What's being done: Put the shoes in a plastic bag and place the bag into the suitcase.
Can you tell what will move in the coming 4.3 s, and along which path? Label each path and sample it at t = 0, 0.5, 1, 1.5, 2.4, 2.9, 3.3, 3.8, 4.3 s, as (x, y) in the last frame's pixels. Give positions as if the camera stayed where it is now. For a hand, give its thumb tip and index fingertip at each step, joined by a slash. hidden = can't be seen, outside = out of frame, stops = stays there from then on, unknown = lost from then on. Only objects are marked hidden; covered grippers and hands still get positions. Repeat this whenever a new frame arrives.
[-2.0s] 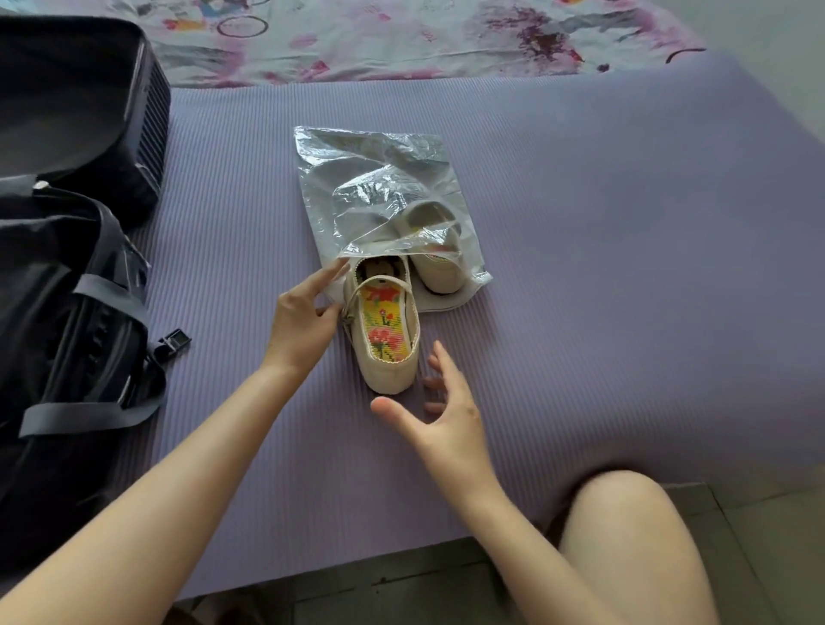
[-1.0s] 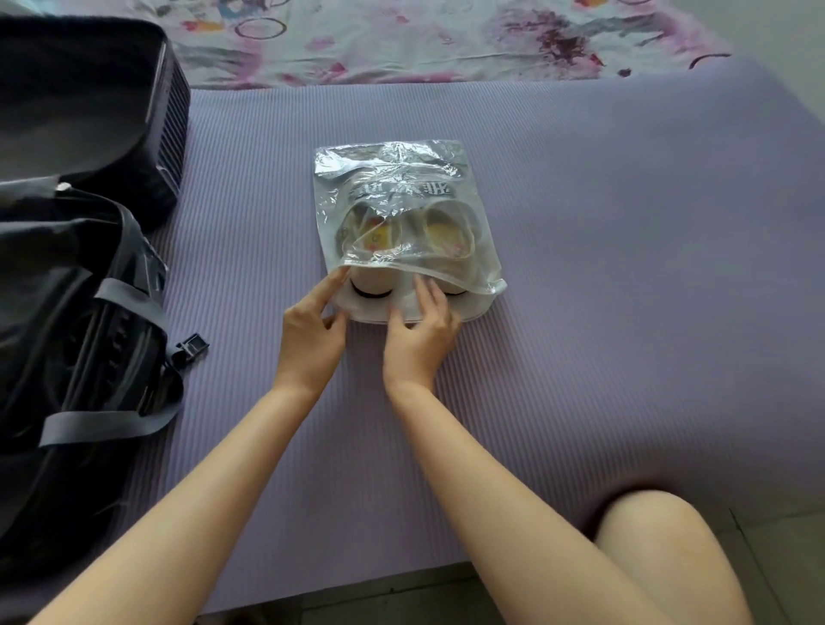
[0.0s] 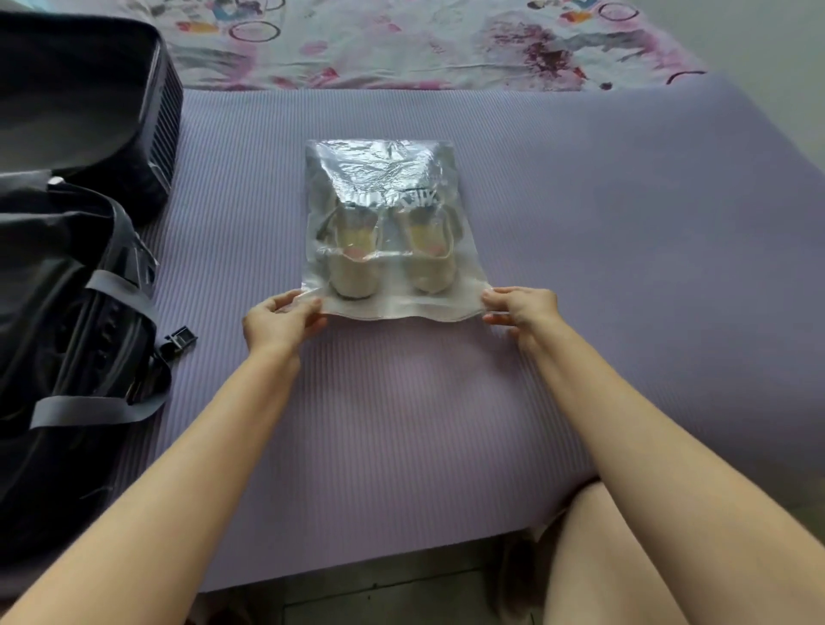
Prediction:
beige shoe with floral insole: (355, 247) (334, 281) (335, 287) (343, 299) (364, 317) (402, 313) (415, 316) (333, 308) outside
beige shoe with floral insole: (427, 242) (417, 294) (418, 300) (429, 306) (444, 301) (421, 243) (421, 243) (358, 214) outside
clear plastic bag: (391, 232) (383, 277) (385, 285) (392, 292) (395, 289) (395, 283) (402, 283) (323, 274) outside
left hand: (319, 299)/(304, 293) (368, 397)/(375, 408) (456, 397)/(436, 393) (347, 367)/(330, 364) (334, 411)/(336, 396) (264, 281)/(257, 270) (324, 269)/(292, 255) (192, 260)/(198, 215) outside
right hand: (482, 297)/(486, 297) (450, 378)/(456, 379) (452, 384)/(448, 389) (482, 383)/(473, 391) (437, 356)/(459, 343) (499, 323)/(492, 277) (485, 277)/(506, 258) (451, 252)/(470, 225) outside

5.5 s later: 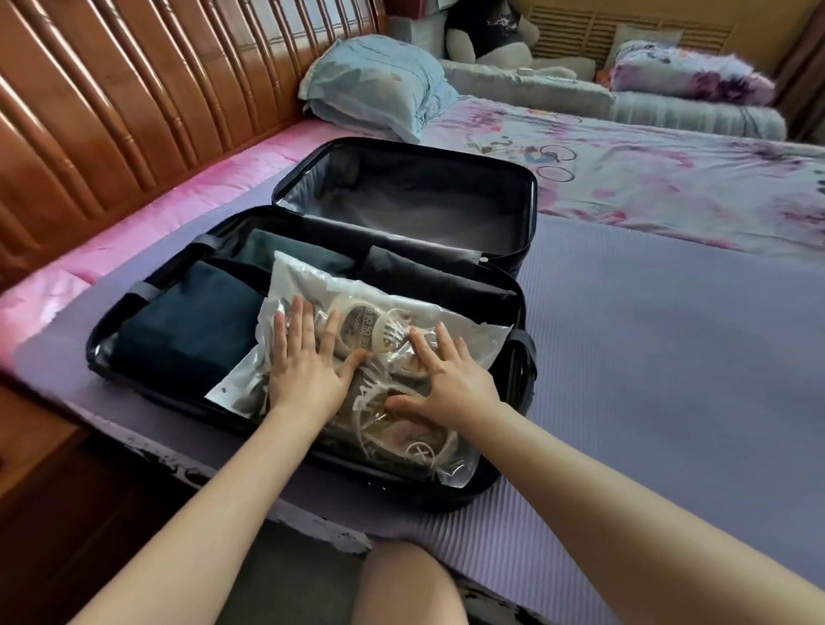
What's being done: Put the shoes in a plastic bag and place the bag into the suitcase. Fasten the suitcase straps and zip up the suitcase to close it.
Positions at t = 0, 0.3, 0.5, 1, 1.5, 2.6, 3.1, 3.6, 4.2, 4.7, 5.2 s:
clear plastic bag: (374, 367) (375, 367) (374, 368) (375, 367) outside stops
black suitcase: (348, 303) (348, 303) (348, 303) (348, 303) (348, 303) (368, 301) (597, 364) (705, 403) (706, 406) (720, 415) (729, 412)
left hand: (364, 349)/(331, 298) (368, 353)/(335, 304) (369, 355)/(337, 303) (364, 352)/(337, 306) (311, 353)/(283, 306) (277, 382)/(169, 382) (544, 448)/(437, 434) (711, 549)/(589, 515) (621, 500)/(519, 484) (635, 560)/(523, 512) (536, 473)/(460, 486)
right hand: (383, 399)/(413, 322) (381, 402)/(410, 324) (382, 402)/(410, 324) (382, 402)/(410, 326) (441, 362)/(466, 298) (527, 418)/(526, 351) outside outside outside outside/(748, 593) (807, 577)/(801, 586)

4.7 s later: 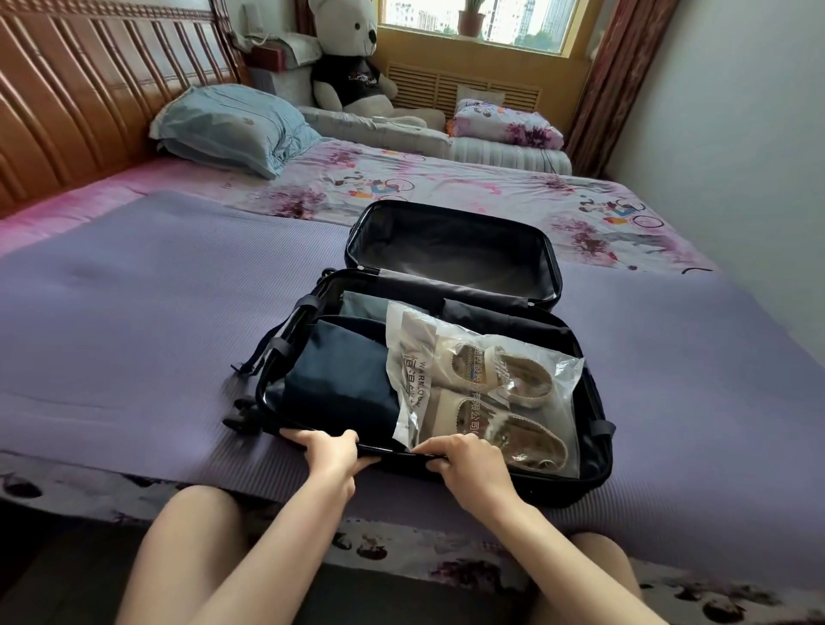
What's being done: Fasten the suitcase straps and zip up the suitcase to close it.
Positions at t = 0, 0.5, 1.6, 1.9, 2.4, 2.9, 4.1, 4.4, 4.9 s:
gray strap with buckle: (602, 428) (602, 428) (602, 428) (602, 428) (602, 428) (602, 428) (606, 436) (629, 422) (598, 423)
gray strap with buckle: (272, 345) (272, 345) (262, 354) (249, 321) (356, 290) (356, 312) (433, 334) stops
left hand: (352, 440)/(284, 428) (285, 396)/(241, 422) (238, 372)/(238, 353) (231, 326)/(225, 311) (353, 307)/(351, 277) (438, 305)/(442, 293) (495, 360)/(513, 369) (492, 359)/(498, 373) (497, 361)/(510, 369)
right hand: (428, 453)/(409, 440) (406, 409)/(411, 418) (254, 369)/(256, 349) (273, 328)/(271, 310) (343, 284)/(335, 290) (461, 302)/(459, 306) (634, 446)/(624, 430) (648, 431)/(643, 414) (623, 411)/(642, 413)

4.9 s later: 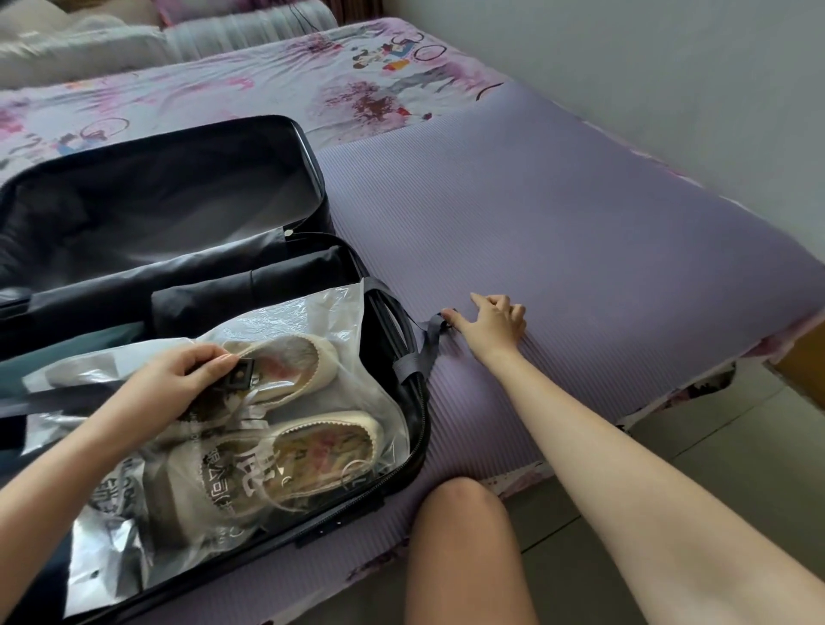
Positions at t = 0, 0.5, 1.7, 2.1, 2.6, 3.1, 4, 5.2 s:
gray strap with buckle: (432, 335) (436, 292) (196, 352) (200, 351) (289, 345) (251, 366) stops
gray strap with buckle: (64, 401) (64, 406) outside outside (0, 437) (18, 433) stops
left hand: (238, 357)/(253, 363) (231, 355)/(240, 370) (112, 353)/(126, 371) (110, 353)/(127, 368) (124, 355)/(142, 367) (99, 426)/(104, 369) (115, 530)/(84, 449) (119, 385)/(113, 335)
right hand: (447, 311)/(471, 297) (443, 274)/(452, 273) (157, 376)/(145, 346) (162, 375)/(151, 339) (146, 379)/(140, 340) (175, 398)/(170, 347) (154, 486)/(172, 395) (247, 288)/(265, 262)

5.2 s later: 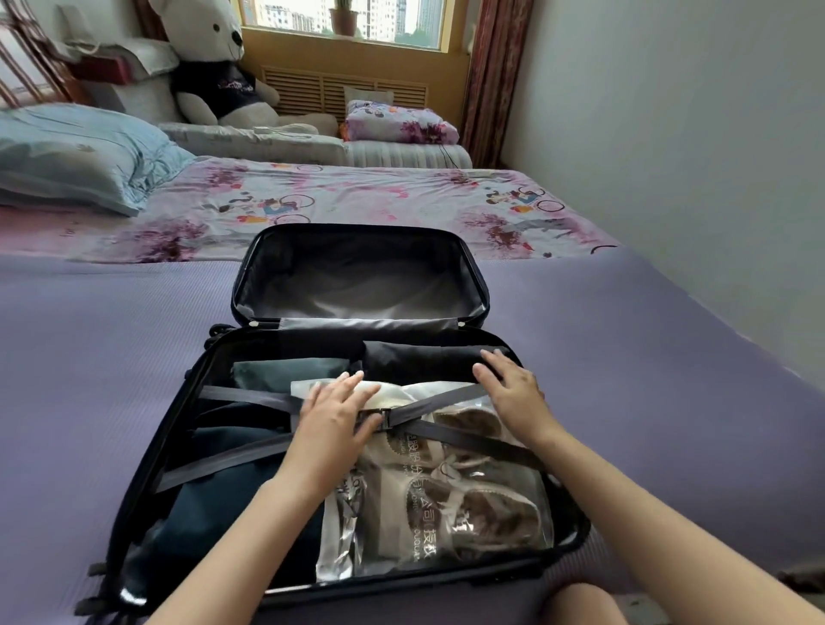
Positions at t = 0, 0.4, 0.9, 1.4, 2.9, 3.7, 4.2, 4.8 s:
black suitcase: (355, 406) (355, 406) (359, 376) (374, 332) (409, 289) (375, 431) (365, 441) (372, 463)
left hand: (381, 406)/(380, 369) (422, 331)/(415, 301) (406, 334)/(396, 315) (492, 224)/(447, 228) (546, 165)/(533, 113) (492, 434)/(451, 312) (463, 535)/(445, 420) (489, 568)/(466, 441)
right hand: (476, 364)/(479, 347) (491, 308)/(503, 313) (487, 323)/(478, 310) (484, 310)/(489, 280) (528, 248)/(533, 219) (607, 403)/(589, 356) (565, 516)/(596, 417) (570, 558)/(610, 429)

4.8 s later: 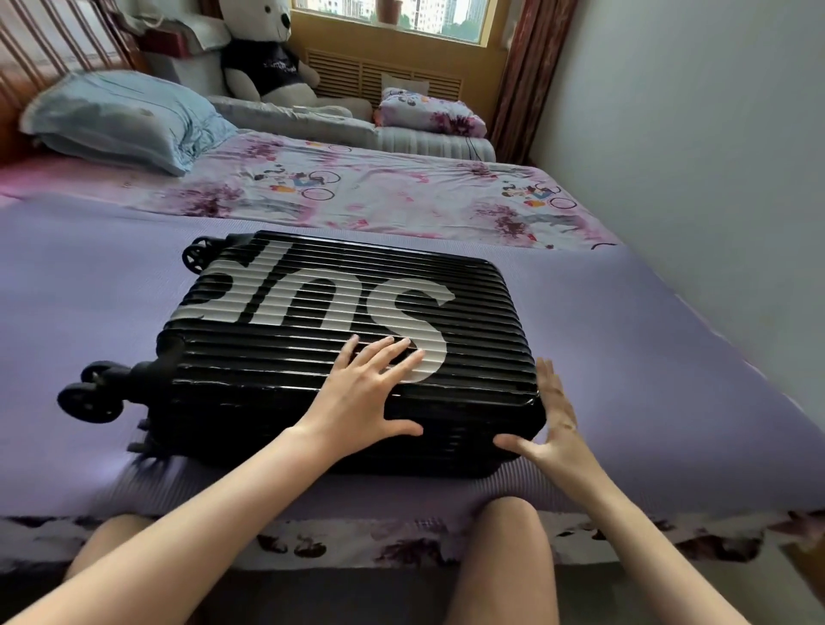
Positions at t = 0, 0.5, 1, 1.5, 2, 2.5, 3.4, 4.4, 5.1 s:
black suitcase: (348, 350) (346, 355) (356, 350) (350, 353) (367, 347) (372, 353) (372, 353) (366, 355) (357, 351)
left hand: (424, 434)/(422, 350) (195, 418)/(165, 346) (49, 466)/(26, 435) (175, 435)/(145, 389) (178, 429)/(152, 388) (93, 325)/(101, 308) (224, 215)/(244, 208) (266, 268)/(268, 272) (195, 300)/(208, 305)
right hand: (484, 435)/(535, 355) (278, 419)/(278, 331) (126, 418)/(126, 346) (121, 395)/(128, 355) (125, 396)/(137, 345) (178, 263)/(188, 251) (239, 219)/(281, 226) (236, 211)/(277, 225) (175, 261)/(218, 216)

